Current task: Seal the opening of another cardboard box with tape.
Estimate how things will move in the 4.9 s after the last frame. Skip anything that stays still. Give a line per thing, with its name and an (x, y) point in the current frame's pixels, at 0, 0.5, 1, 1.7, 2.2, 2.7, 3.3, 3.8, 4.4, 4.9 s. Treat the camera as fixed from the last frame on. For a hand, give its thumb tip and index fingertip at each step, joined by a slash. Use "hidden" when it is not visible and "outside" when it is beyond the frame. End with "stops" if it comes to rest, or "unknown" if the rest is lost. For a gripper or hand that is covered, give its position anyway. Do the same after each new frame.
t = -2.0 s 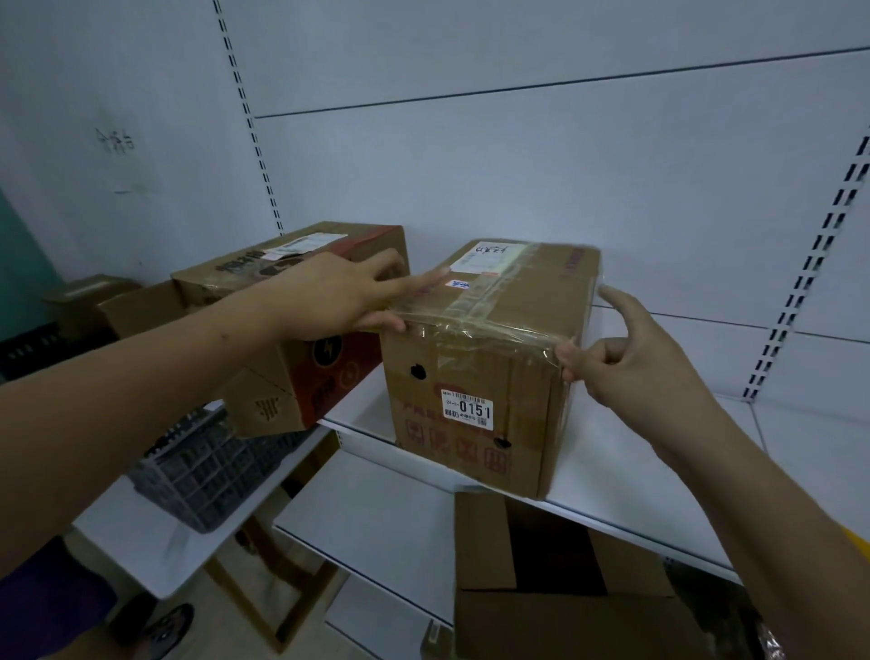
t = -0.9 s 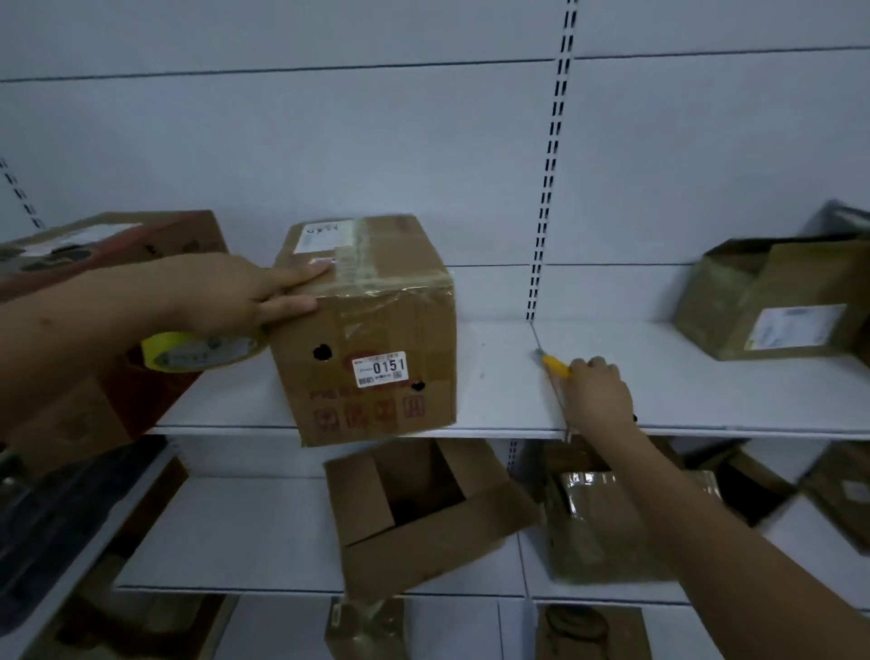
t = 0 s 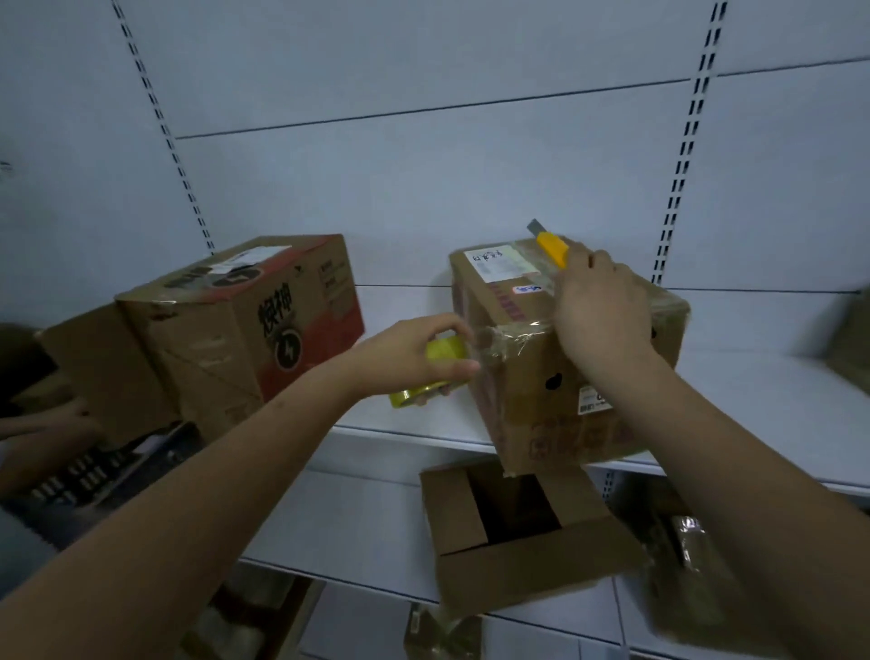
taped cardboard box labelled 0151: (564, 354) (517, 344) (480, 352) (340, 348) stops
brown and red printed cardboard box: (238, 333) (238, 333) (238, 333) (238, 333) (231, 337) (287, 346) (245, 337) (211, 341) (211, 341) (222, 341)
yellowish packing tape roll: (431, 372) (442, 382) (446, 391) (309, 399) (123, 445) (80, 445) (245, 384) (224, 410) (236, 418) (252, 405)
yellow utility knife: (553, 248) (450, 362) (495, 311) (330, 310) (151, 279) (292, 270) (290, 312) (226, 338) (187, 267) (192, 248)
left hand: (481, 363)/(475, 343) (468, 357)/(482, 350) (463, 353)/(468, 353) (308, 355)/(314, 356) (102, 406)/(112, 407) (59, 398)/(65, 395) (270, 361)/(250, 366) (237, 368)/(228, 371) (232, 370)/(244, 377) (240, 349)/(241, 358)
right hand: (574, 274)/(586, 247) (500, 387)/(510, 373) (517, 323)/(539, 313) (362, 319)/(380, 325) (155, 324)/(217, 262) (308, 308)/(310, 284) (286, 314)/(286, 288) (209, 361)/(226, 353) (201, 303)/(217, 302) (205, 284)/(224, 287)

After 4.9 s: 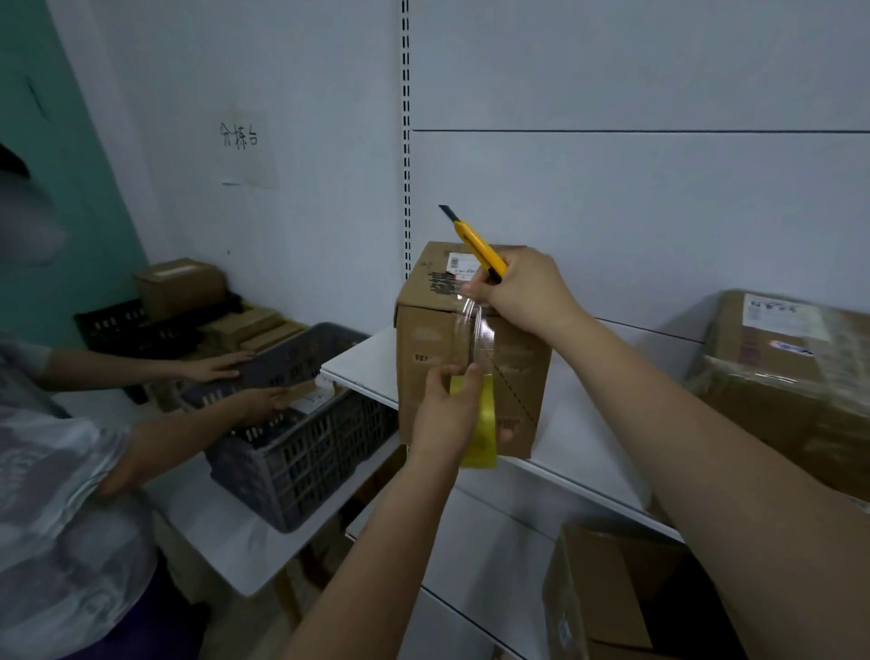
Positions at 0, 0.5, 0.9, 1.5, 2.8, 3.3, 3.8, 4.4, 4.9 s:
brown and red printed cardboard box: (472, 350) (470, 348) (467, 347) (477, 335) (495, 360) stops
yellowish packing tape roll: (476, 422) (474, 418) (470, 414) (476, 406) (504, 533) (558, 560) (663, 616) outside outside
yellow utility knife: (480, 249) (486, 251) (468, 297) (504, 282) (656, 366) (594, 424) (613, 462) stops
left hand: (481, 361)/(470, 368) (477, 355)/(459, 370) (480, 373)/(450, 364) (469, 354)/(483, 368) (512, 510)/(504, 474) (552, 547)/(545, 503) (635, 598)/(639, 540) outside outside
right hand: (464, 285)/(478, 292) (464, 293)/(481, 246) (458, 322)/(462, 281) (505, 292)/(507, 289) (633, 326)/(615, 346) (602, 432)/(595, 405) (650, 516)/(612, 510) outside outside

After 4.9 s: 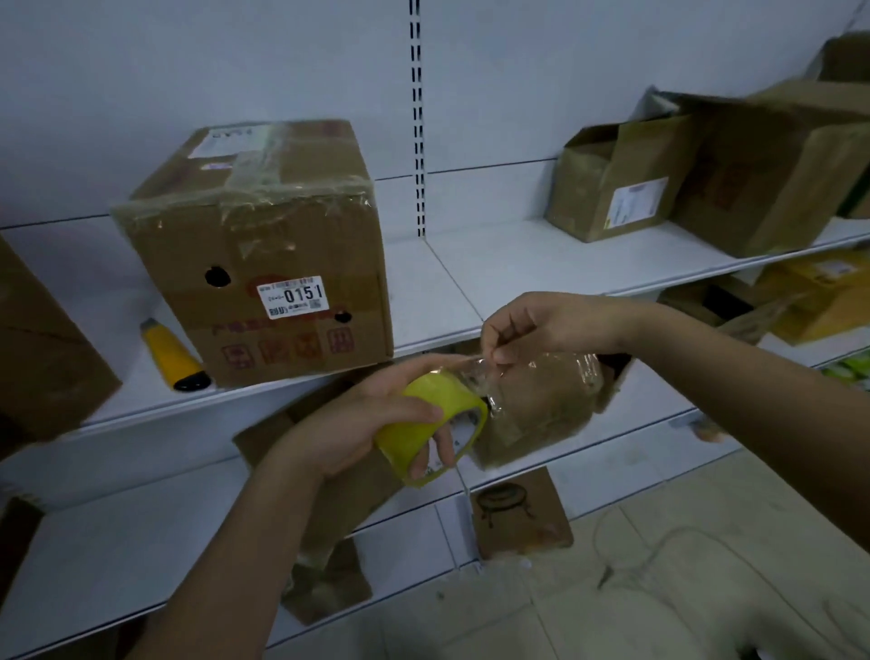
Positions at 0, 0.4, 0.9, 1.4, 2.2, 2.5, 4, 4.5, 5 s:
brown and red printed cardboard box: (41, 347) (41, 347) (41, 347) (41, 347) (41, 347) (41, 347) outside outside outside
yellowish packing tape roll: (432, 427) (455, 409) (468, 421) (472, 429) (451, 391) (451, 409) (451, 409) hidden hidden
left hand: (448, 414)/(478, 368) (496, 381)/(491, 342) (489, 385)/(468, 365) (487, 400)/(465, 377) (436, 321)/(403, 327) (290, 403)/(323, 411) outside outside outside
right hand: (498, 364)/(494, 369) (510, 324)/(504, 329) (449, 327)/(423, 317) (441, 339)/(418, 329) (439, 314)/(428, 308) (393, 293)/(368, 281) outside outside outside

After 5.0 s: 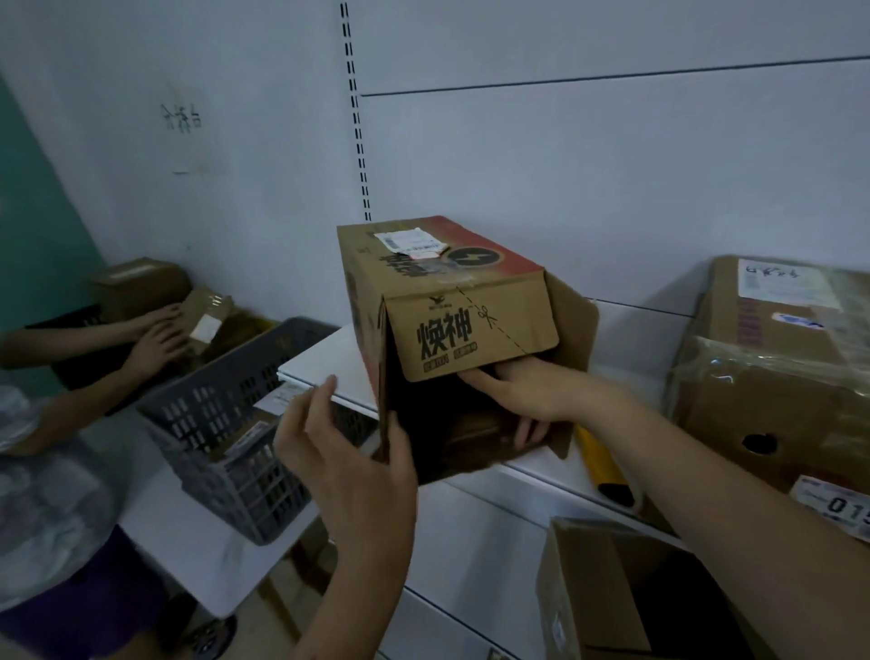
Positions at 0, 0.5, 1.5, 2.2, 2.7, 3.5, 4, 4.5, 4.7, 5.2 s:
brown and red printed cardboard box: (455, 333) (454, 340) (447, 345) (435, 332) (430, 321) (434, 320) (440, 332) (432, 331) stops
left hand: (388, 414)/(336, 376) (420, 363)/(436, 276) (442, 359)/(458, 290) (428, 321)/(398, 255) (453, 336)/(446, 280) (418, 331)/(412, 282) (382, 371)/(362, 344) (357, 415)/(340, 393) (485, 498)/(479, 488) outside
right hand: (456, 367)/(468, 361) (442, 473)/(474, 453) (489, 494)/(476, 463) (471, 462)/(452, 415) (454, 395)/(474, 344) (481, 384)/(509, 351) (469, 396)/(508, 353) (512, 408)/(537, 372) (650, 495)/(645, 456) outside

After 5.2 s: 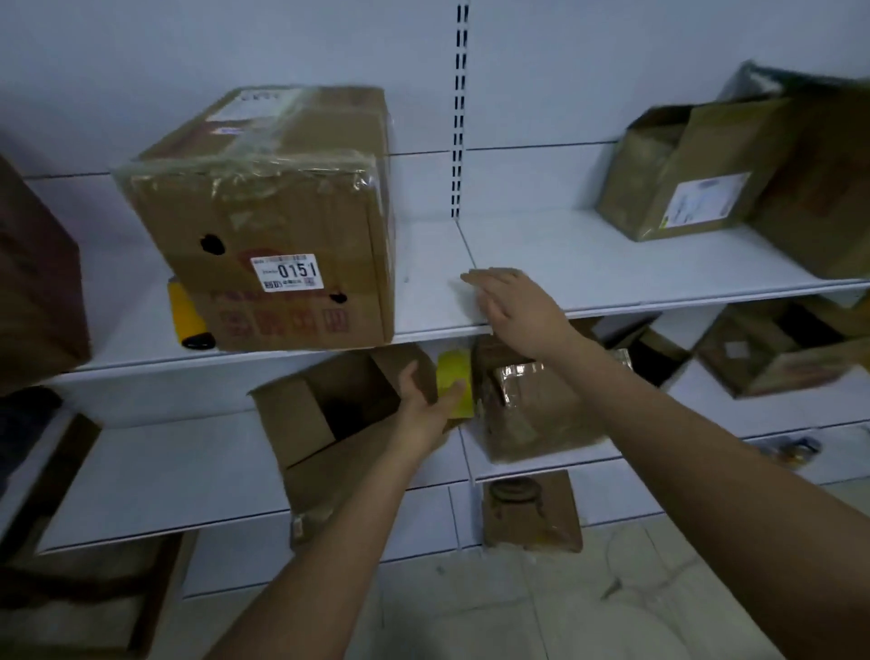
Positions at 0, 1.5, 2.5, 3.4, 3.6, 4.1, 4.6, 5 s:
yellowish packing tape roll: (455, 385) (369, 462) outside outside outside outside outside outside
left hand: (460, 381)/(418, 360) (397, 400)/(404, 411) (9, 528)/(48, 523) outside outside outside outside outside
right hand: (478, 292)/(470, 280) (427, 345)/(411, 384) (76, 457)/(64, 458) outside outside outside outside outside

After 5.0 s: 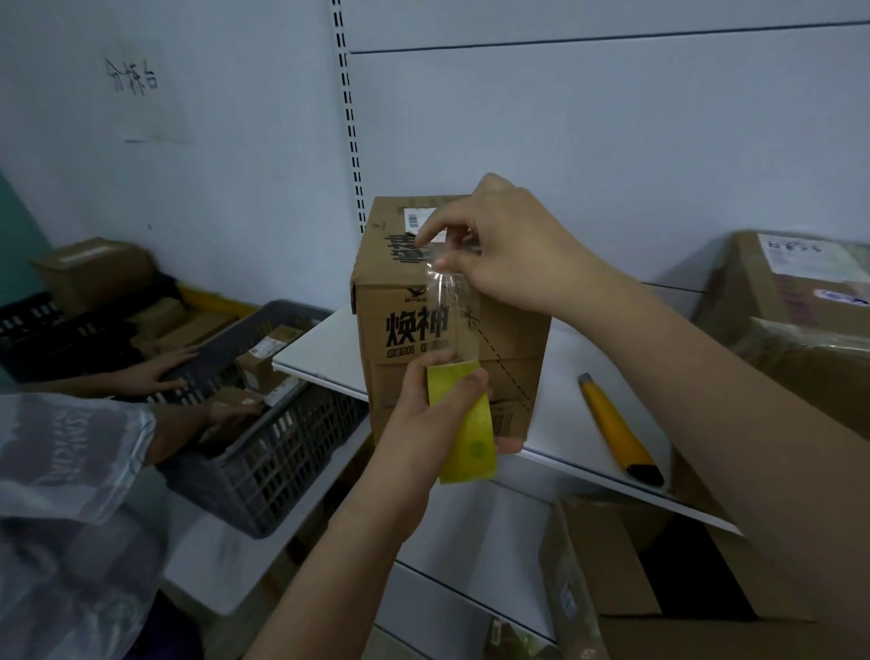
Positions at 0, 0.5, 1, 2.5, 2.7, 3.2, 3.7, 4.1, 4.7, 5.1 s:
brown and red printed cardboard box: (449, 313) (445, 313) (444, 316) (445, 318) (447, 316) (450, 281) (490, 246) (502, 264) (496, 258) (496, 258)
yellowish packing tape roll: (462, 422) (462, 423) (472, 521) (453, 488) (452, 476) (439, 450) (464, 291) (483, 236) (488, 285) (480, 283)
yellow utility knife: (620, 430) (620, 430) (620, 430) (620, 430) (620, 430) (620, 430) (620, 430) (620, 430) (614, 426) (663, 291)
left hand: (488, 377)/(468, 348) (486, 379)/(468, 358) (480, 474)/(471, 455) (453, 451)/(446, 438) (452, 442)/(444, 427) (441, 407)/(423, 380) (457, 197)/(440, 218) (496, 171)/(473, 181) (503, 217)/(507, 232) (494, 222)/(505, 227)
right hand: (432, 260)/(415, 238) (442, 294)/(432, 264) (447, 286)/(429, 260) (448, 284)/(430, 257) (449, 282)/(432, 255) (448, 159)/(435, 152) (452, 146)/(465, 107) (497, 141)/(490, 124) (593, 400)/(608, 374) (664, 327)/(671, 333)

